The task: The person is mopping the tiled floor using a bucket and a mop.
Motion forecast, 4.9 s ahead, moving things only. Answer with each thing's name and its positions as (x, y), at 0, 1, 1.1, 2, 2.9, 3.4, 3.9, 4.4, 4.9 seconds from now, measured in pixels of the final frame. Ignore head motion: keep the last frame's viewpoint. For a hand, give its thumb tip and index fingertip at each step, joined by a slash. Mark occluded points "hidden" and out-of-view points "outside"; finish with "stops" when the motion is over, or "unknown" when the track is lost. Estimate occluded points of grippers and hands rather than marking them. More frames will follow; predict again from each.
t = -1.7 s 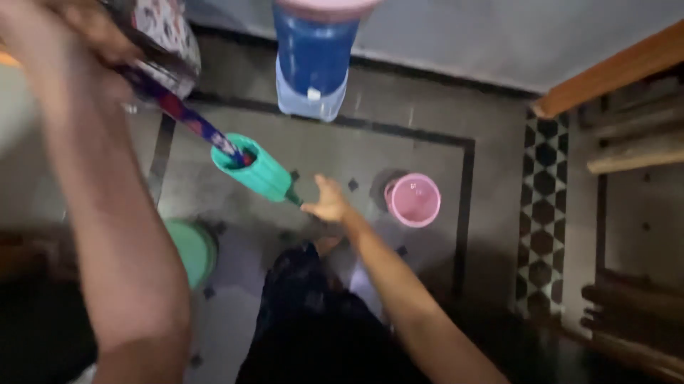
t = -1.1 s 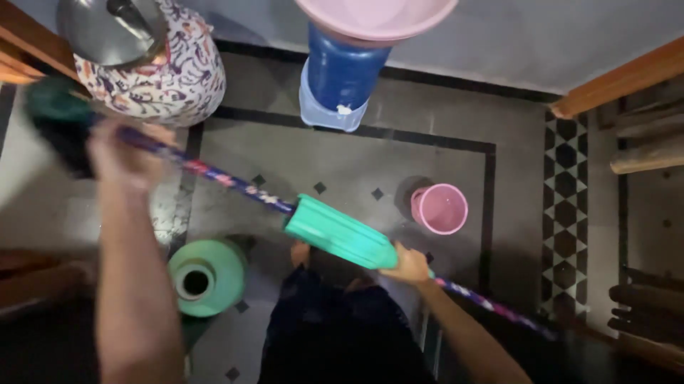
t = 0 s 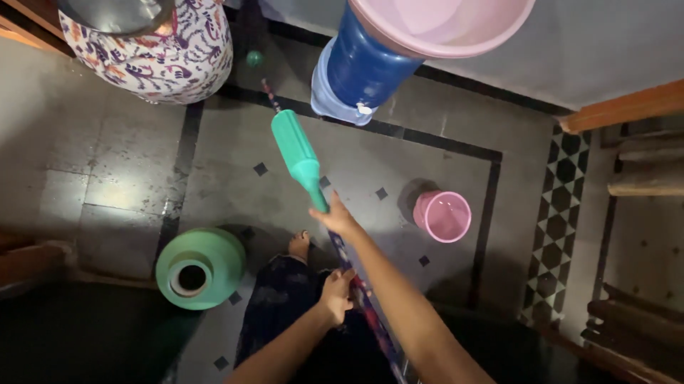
mop with floral handle and teal wringer: (305, 167) (348, 286) (349, 299) (247, 103) (312, 323) (245, 251) (132, 175) (276, 254) (383, 296)
left hand: (353, 266)/(353, 268) (395, 321)/(389, 323) (400, 334)/(392, 334) (324, 187)/(307, 175) (422, 365)/(407, 352) (347, 292)/(349, 279) (243, 218)/(243, 209) (408, 269)/(399, 258) (526, 328)/(497, 326)
right hand: (313, 213)/(337, 192) outside outside (324, 217)/(317, 210) outside (369, 345)/(354, 325) (254, 254)/(246, 232) (446, 331)/(422, 296) outside/(552, 367)

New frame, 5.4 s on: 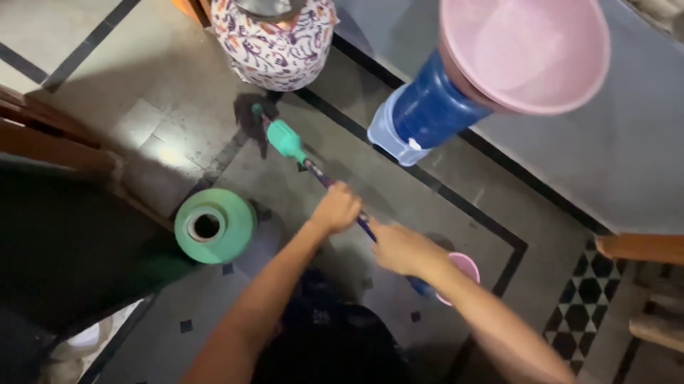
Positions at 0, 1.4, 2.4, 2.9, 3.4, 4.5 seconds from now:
mop with floral handle and teal wringer: (292, 148) (369, 177) (324, 144) (334, 141) (345, 137) (357, 201)
left hand: (360, 211)/(352, 211) (413, 254)/(408, 249) (278, 248)/(268, 255) unknown
right hand: (379, 248)/(374, 224) (424, 315)/(423, 281) (329, 250)/(332, 238) (327, 313)/(327, 302) (315, 250)/(317, 251) (307, 269)/(312, 259)

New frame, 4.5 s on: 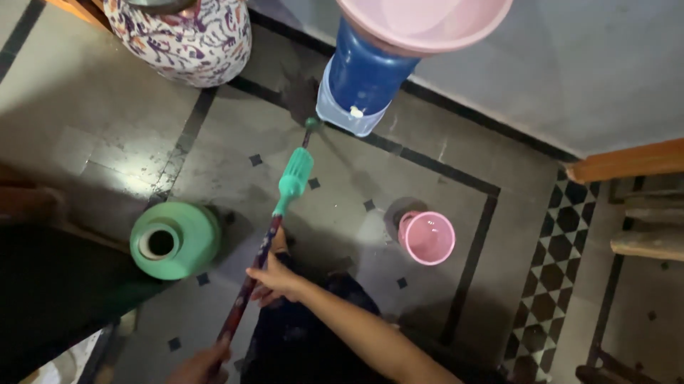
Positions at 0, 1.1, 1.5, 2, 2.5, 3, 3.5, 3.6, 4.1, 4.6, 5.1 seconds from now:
mop with floral handle and teal wringer: (290, 188) (276, 90) (267, 154) (287, 218) (273, 194) (114, 178) (122, 151) (132, 150) (146, 165) (180, 194) (233, 235)
green plastic water pot: (174, 241) (174, 241) (174, 241) (174, 241) (174, 241) (174, 241) (174, 241) (174, 241) (208, 239) (283, 250) (288, 284)
left hand: (225, 328)/(227, 345) (211, 192)/(210, 214) (247, 294)/(256, 307) (422, 296)/(432, 294) (349, 321)/(326, 310) (312, 275)/(308, 276) (204, 228)/(192, 235) (199, 225)/(178, 233) (224, 240)/(224, 241) (289, 250)/(288, 254) (302, 281)/(297, 286)
right hand: (248, 269)/(257, 257) (247, 157)/(256, 148) (250, 224)/(261, 203) (361, 249)/(352, 241) (364, 204)/(350, 188) (196, 143)/(182, 138) (181, 113)/(176, 102) (189, 109)/(183, 99) (214, 135)/(199, 127) (255, 168)/(238, 160) (299, 223)/(292, 213)

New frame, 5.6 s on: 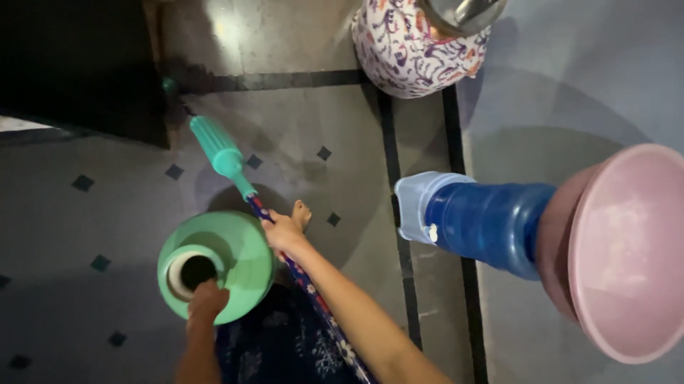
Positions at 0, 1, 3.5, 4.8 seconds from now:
mop with floral handle and teal wringer: (228, 162) (277, 150) (331, 231) (325, 230)
green plastic water pot: (216, 267) (232, 290) (182, 69) (182, 69)
left hand: (225, 292)/(214, 290) (237, 324)/(223, 322) (315, 252)/(316, 227) outside
right hand: (268, 221)/(272, 215) (317, 220)/(319, 204) (396, 341)/(397, 318) (358, 286)/(364, 278)

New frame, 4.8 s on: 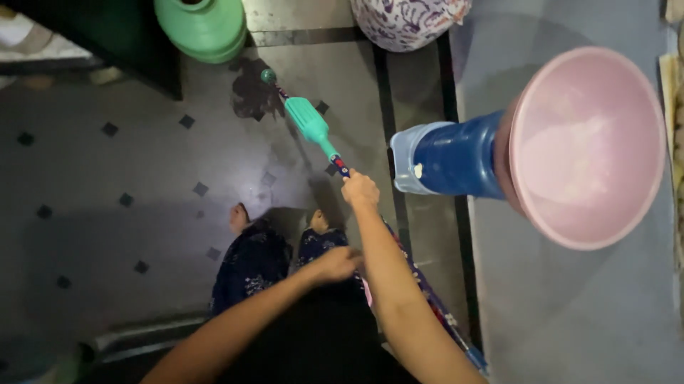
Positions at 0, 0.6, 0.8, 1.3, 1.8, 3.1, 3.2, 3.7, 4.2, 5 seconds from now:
mop with floral handle and teal wringer: (316, 130) (277, 155) (254, 179) (150, 248) (134, 229) (80, 177) (113, 180) (273, 193) (210, 203) (232, 200)
left hand: (362, 258)/(360, 259) (261, 276)/(268, 288) (223, 295)/(222, 308) (69, 368)/(60, 379) outside outside outside (95, 217)/(82, 219) outside (19, 134)/(36, 146)
right hand: (345, 179)/(351, 177) (278, 214)/(272, 219) (233, 240)/(234, 239) (94, 311)/(99, 307) (93, 265)/(116, 263) outside outside (175, 193)/(174, 193) (80, 277)/(111, 288) (120, 261)/(147, 263)

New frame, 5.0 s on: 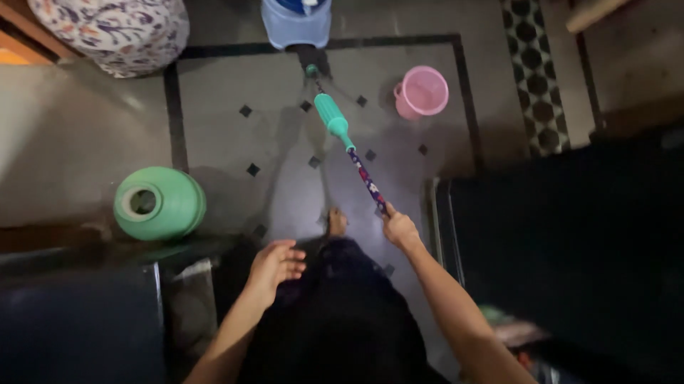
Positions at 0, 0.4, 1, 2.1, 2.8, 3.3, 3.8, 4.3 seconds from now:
mop with floral handle and teal wringer: (338, 127) (352, 172) (365, 71) (358, 62) outside (396, 10) (391, 51) outside
left hand: (284, 246)/(292, 243) (366, 240)/(366, 242) (373, 146)/(375, 151) (358, 124)/(359, 128) (382, 56)/(384, 57) (373, 83)/(372, 91) (348, 118)/(349, 128) (358, 96)/(357, 108)
right hand: (384, 215)/(387, 201) (397, 276)/(398, 261) (362, 150)/(359, 151) (354, 127)/(348, 133) (384, 49)/(378, 47) (403, 83)/(404, 79) (428, 133)/(425, 135) (401, 31)/(400, 34)

